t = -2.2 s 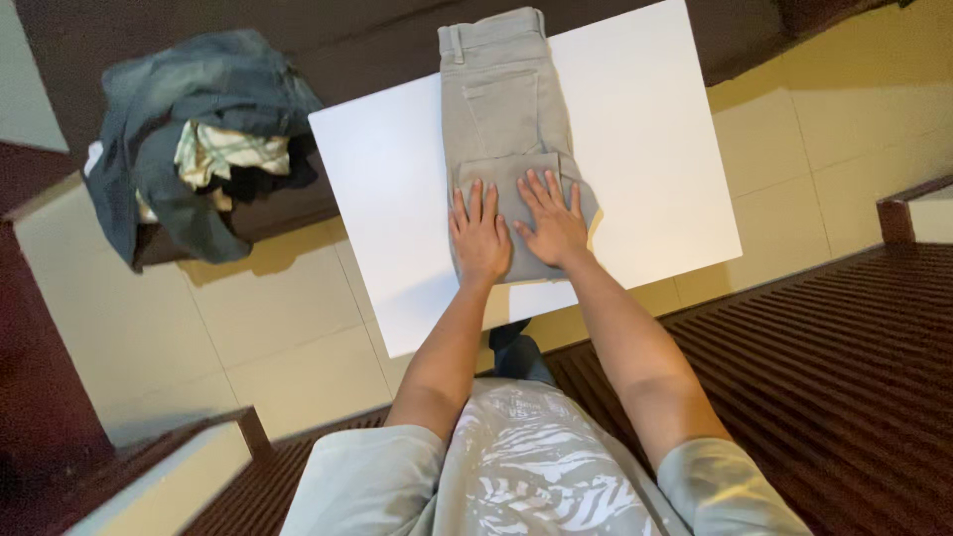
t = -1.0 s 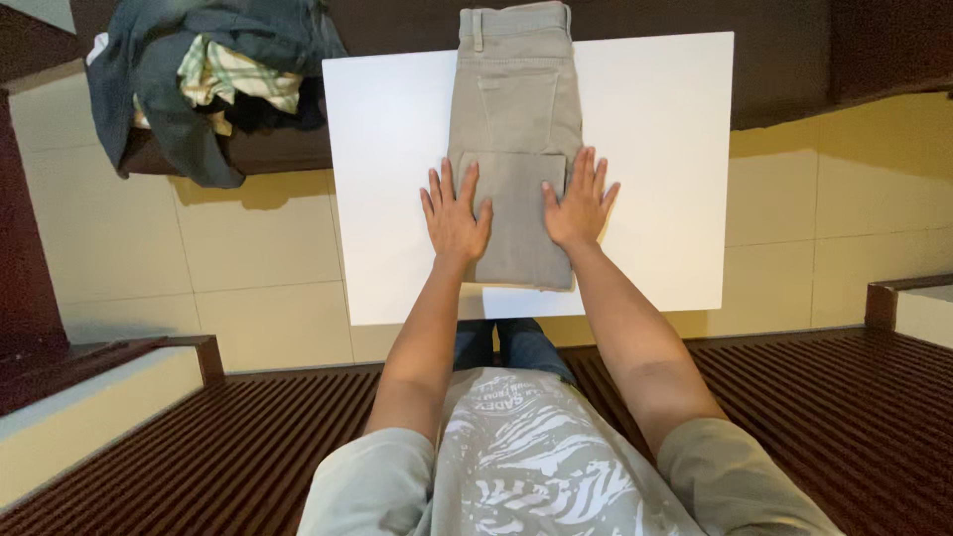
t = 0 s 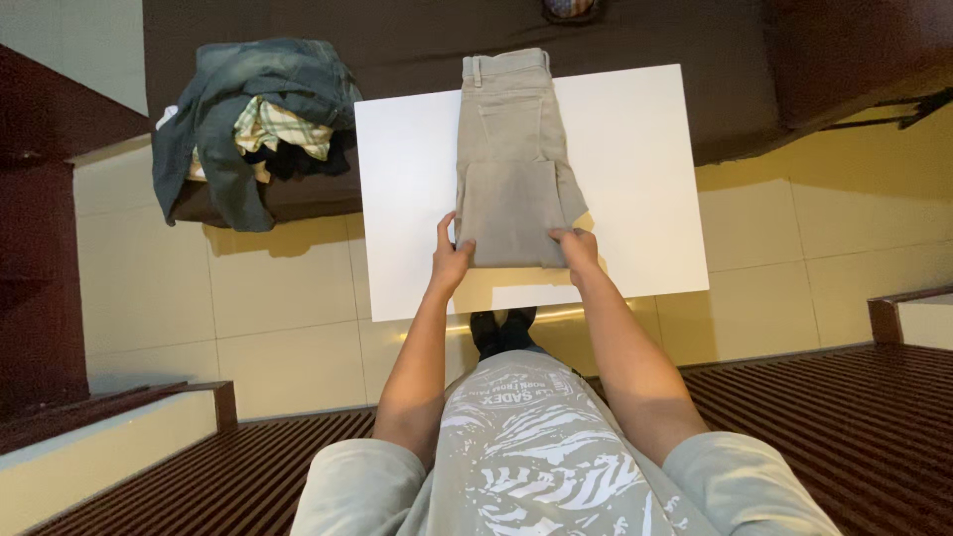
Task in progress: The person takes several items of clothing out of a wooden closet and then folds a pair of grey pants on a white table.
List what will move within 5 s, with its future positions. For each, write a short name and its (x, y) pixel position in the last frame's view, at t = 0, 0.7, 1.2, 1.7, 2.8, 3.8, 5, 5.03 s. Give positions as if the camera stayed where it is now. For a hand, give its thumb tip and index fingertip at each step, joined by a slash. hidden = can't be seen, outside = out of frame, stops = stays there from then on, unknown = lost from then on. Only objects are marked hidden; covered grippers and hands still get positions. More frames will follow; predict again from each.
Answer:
grey pants: (514, 164) (492, 181) (489, 191) (486, 192) (474, 189) (488, 187) stops
left hand: (472, 244)/(449, 215) (419, 235)/(443, 222) (440, 203)/(442, 192) (429, 162)/(419, 164) (414, 158)/(407, 166) (456, 178)/(455, 153) (503, 203)/(498, 171) (495, 203)/(488, 170)
right hand: (552, 233)/(558, 233) (582, 243)/(555, 215) (542, 198)/(546, 189) (532, 159)/(537, 164) (460, 192)/(455, 157) (537, 143)/(545, 153) (529, 163)/(538, 140) (529, 163)/(538, 141)

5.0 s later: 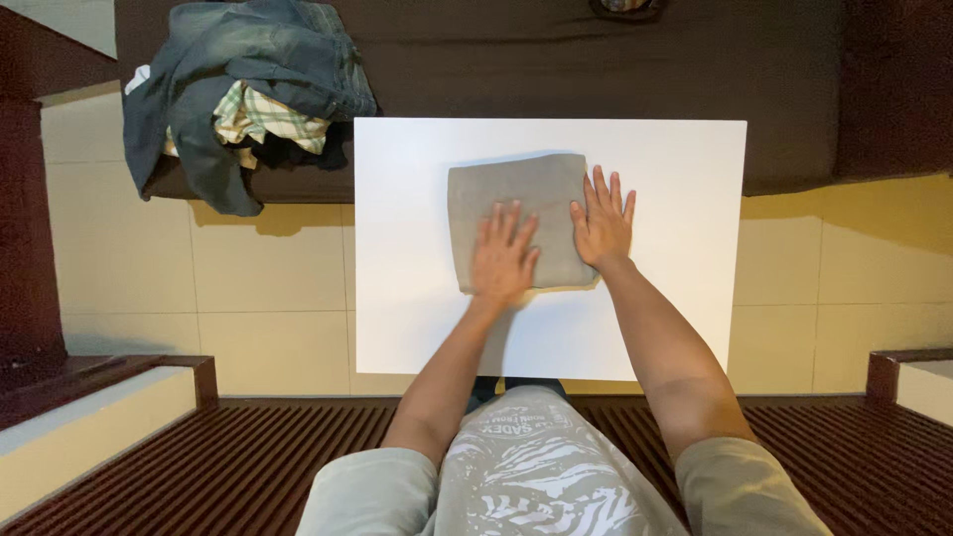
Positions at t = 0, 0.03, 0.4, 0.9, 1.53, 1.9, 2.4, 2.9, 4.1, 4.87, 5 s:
left hand: (541, 250)/(540, 214) (533, 248)/(530, 211) (493, 231)/(486, 198) (496, 235)/(490, 199) (487, 238)/(481, 206) (501, 252)/(507, 222) (505, 237)/(510, 199) (502, 201)/(504, 163) (484, 168)/(480, 148) (481, 249)/(457, 223) (469, 261)/(437, 246)
right hand: (575, 204)/(587, 175) (574, 204)/(587, 176) (552, 205)/(583, 167) (536, 226)/(568, 184) (554, 252)/(576, 220) (527, 248)/(539, 208) (562, 248)/(597, 215) (505, 201)/(514, 157) (552, 167)/(567, 139) (551, 268)/(590, 238) (562, 266)/(602, 250)

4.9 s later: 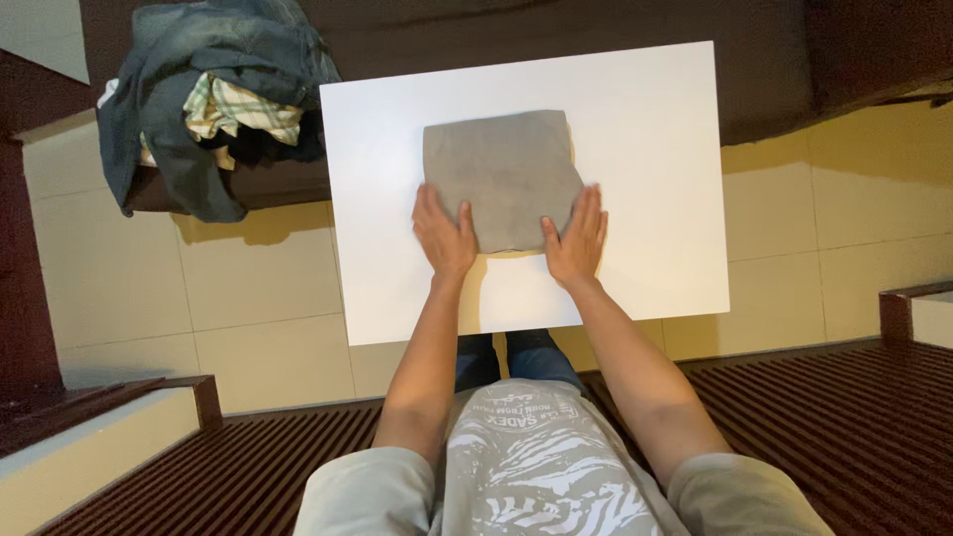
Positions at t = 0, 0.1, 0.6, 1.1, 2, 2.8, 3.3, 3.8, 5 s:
left hand: (468, 207)/(441, 183) (458, 224)/(424, 213) (451, 217)/(448, 220) (453, 219)/(430, 194) (490, 196)/(486, 158) (489, 184)/(488, 141) (490, 173)/(483, 138) (491, 172)/(485, 137) (480, 155)/(472, 128)
right hand: (542, 222)/(577, 186) (553, 219)/(591, 200) (550, 206)/(565, 211) (573, 199)/(602, 187) (533, 180)/(563, 144) (581, 124)/(585, 136) (498, 163)/(508, 127) (528, 161)/(545, 121) (516, 168)/(531, 131)

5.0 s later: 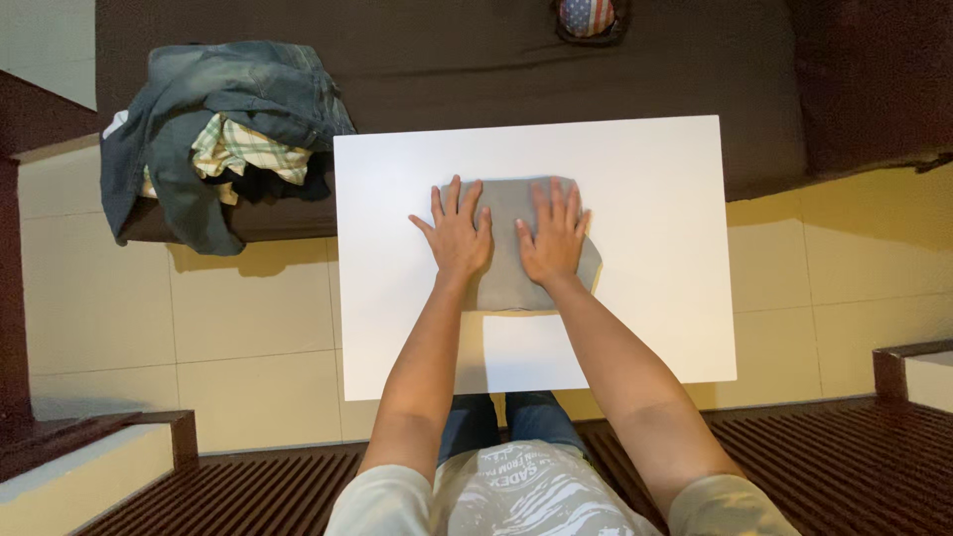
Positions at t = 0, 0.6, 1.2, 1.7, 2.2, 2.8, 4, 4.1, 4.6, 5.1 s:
grey pants: (515, 244) (515, 251) (513, 245) (514, 261) (508, 256) (504, 252) (444, 257) (437, 246) (343, 270) (117, 329)
left hand: (487, 211)/(479, 184) (486, 222)/(477, 195) (476, 277)/(441, 273) (477, 299)/(443, 300) (459, 291)/(427, 250) (485, 322)/(476, 278) (408, 273)/(361, 248) (403, 267)/(364, 239) (321, 314)/(293, 281) (129, 389)/(92, 362)
right hand: (522, 223)/(538, 188) (522, 221)/(542, 185) (545, 275)/(601, 253) (548, 293)/(572, 288) (545, 286)/(580, 236) (534, 311)/(543, 261) (470, 267)/(529, 224) (457, 258)/(507, 214) (383, 284)/(395, 221) (195, 341)/(164, 294)

